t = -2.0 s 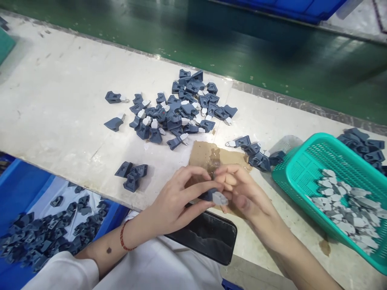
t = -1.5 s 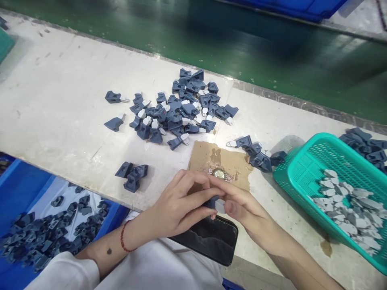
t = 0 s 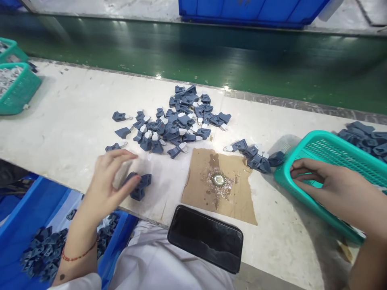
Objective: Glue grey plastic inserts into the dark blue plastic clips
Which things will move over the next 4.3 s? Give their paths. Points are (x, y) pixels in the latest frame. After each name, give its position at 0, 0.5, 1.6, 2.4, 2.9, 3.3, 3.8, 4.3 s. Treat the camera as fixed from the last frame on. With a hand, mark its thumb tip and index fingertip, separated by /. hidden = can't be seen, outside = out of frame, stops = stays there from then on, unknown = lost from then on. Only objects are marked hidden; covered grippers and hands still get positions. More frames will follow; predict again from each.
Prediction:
dark blue plastic clip: (145, 180) (143, 179) (196, 182) (200, 187) (194, 191) (199, 196) stops
grey plastic insert: hidden hidden (233, 171) (220, 178) (226, 180) (218, 192) (213, 193) (214, 193)
left hand: (139, 173)/(136, 156) (153, 178)/(155, 171) (200, 190)/(204, 176) (201, 193)/(197, 185) (204, 195)/(196, 192) (207, 199)/(199, 199) (206, 199)/(201, 200) (209, 200)/(204, 200)

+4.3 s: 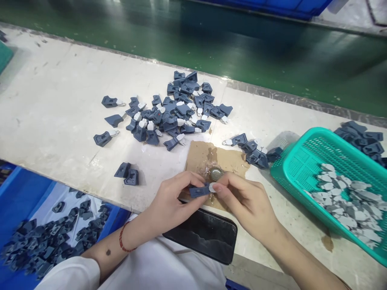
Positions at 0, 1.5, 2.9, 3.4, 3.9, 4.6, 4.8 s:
dark blue plastic clip: (199, 191) (199, 195) (113, 138) stops
grey plastic insert: (212, 188) (212, 193) (120, 130) stops
dark blue plastic clip: (123, 170) (123, 170) (123, 170) (123, 170) (123, 166) (181, 182) (196, 184)
grey plastic insert: hidden hidden hidden (314, 173) (300, 173) (269, 177) (245, 175)
left hand: (206, 195)/(201, 194) (209, 198)/(197, 206) (134, 169)/(132, 156) (128, 173)/(135, 165) (127, 166)/(127, 161) (178, 181)/(184, 172) (203, 190)/(204, 177)
right hand: (214, 184)/(220, 197) (216, 191)/(222, 207) (293, 169)/(304, 158) (309, 179)/(314, 178) (295, 173)/(300, 174) (273, 164)/(265, 175) (247, 166)/(240, 173)

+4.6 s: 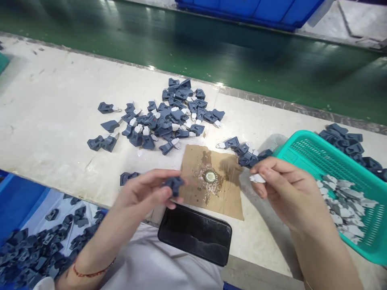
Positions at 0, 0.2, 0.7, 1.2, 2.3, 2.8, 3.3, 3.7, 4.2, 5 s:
dark blue plastic clip: (174, 185) (189, 187) (193, 181) (192, 183) (197, 189) (198, 191) (197, 189) (197, 189) (192, 185) (276, 125)
grey plastic insert: (258, 178) (236, 177) (213, 174) (212, 174) (209, 186) (209, 189) (218, 181) (217, 180) (228, 180) (214, 205)
left hand: (172, 184)/(178, 175) (196, 193)/(198, 179) (196, 184)/(199, 177) (199, 188)/(199, 176) (200, 193)/(208, 183) (200, 195)/(210, 183) (199, 194)/(208, 182) (197, 192)/(206, 181) (198, 189)/(197, 179) (246, 142)/(257, 127)
right hand: (260, 166)/(255, 176) (237, 168)/(232, 175) (215, 173)/(216, 181) (215, 174)/(216, 182) (211, 181)/(214, 191) (211, 184)/(213, 192) (221, 175)/(215, 175) (221, 175)/(214, 175) (229, 173)/(221, 177) (214, 198)/(208, 203)

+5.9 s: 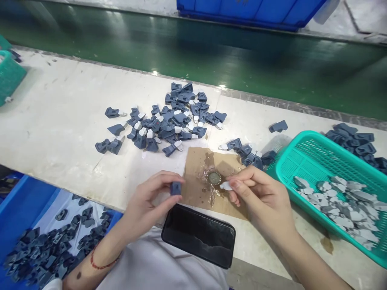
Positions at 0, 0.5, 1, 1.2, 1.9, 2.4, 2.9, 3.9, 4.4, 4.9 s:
dark blue clip with grey insert: (103, 147) (103, 147) (103, 147) (103, 147) (103, 147) (103, 147) (93, 150) hidden hidden hidden
grey plastic insert: (227, 185) (211, 189) (204, 192) (203, 192) (202, 192) hidden hidden hidden hidden hidden
dark blue plastic clip: (176, 188) (197, 192) (196, 194) (194, 194) (195, 197) hidden hidden hidden hidden hidden
large pile of blue clips with inserts: (173, 119) (173, 119) (173, 119) (173, 119) (173, 119) (176, 118) (131, 122) (38, 109) stops
small bunch of blue clips with inserts: (250, 155) (250, 155) (250, 155) (250, 155) (250, 155) (250, 155) (250, 155) (250, 155) (260, 137) (217, 122)
left hand: (177, 193)/(182, 183) (200, 197)/(207, 187) (200, 198)/(209, 189) (197, 199)/(206, 189) (199, 201)/(208, 194) (195, 146)/(199, 132) (156, 136)/(157, 120) (223, 159)/(234, 138) (249, 139)/(256, 142) (223, 109)/(223, 93)
right hand: (229, 180)/(229, 187) (216, 186)/(215, 194) (208, 192)/(208, 200) (205, 192)/(205, 201) (203, 194)/(206, 203) (255, 170)/(248, 170) (247, 167)/(242, 167) (287, 161)/(285, 144) (311, 157)/(313, 140) (306, 156)/(299, 142)

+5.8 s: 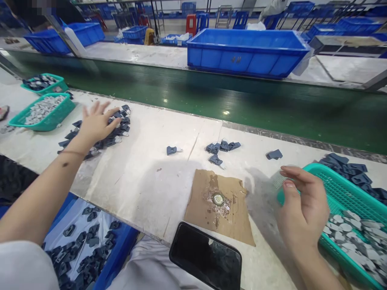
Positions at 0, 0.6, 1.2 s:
left hand: (119, 120)/(119, 111) (88, 150)/(56, 127) (233, 157)/(235, 152)

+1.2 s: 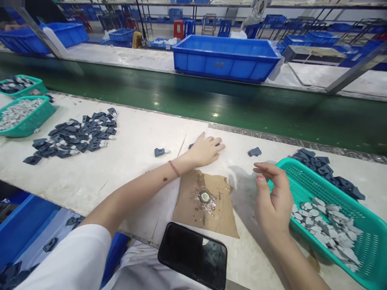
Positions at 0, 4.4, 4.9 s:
right hand: (260, 176)/(255, 169) (240, 180)/(237, 174) (243, 180)/(238, 176)

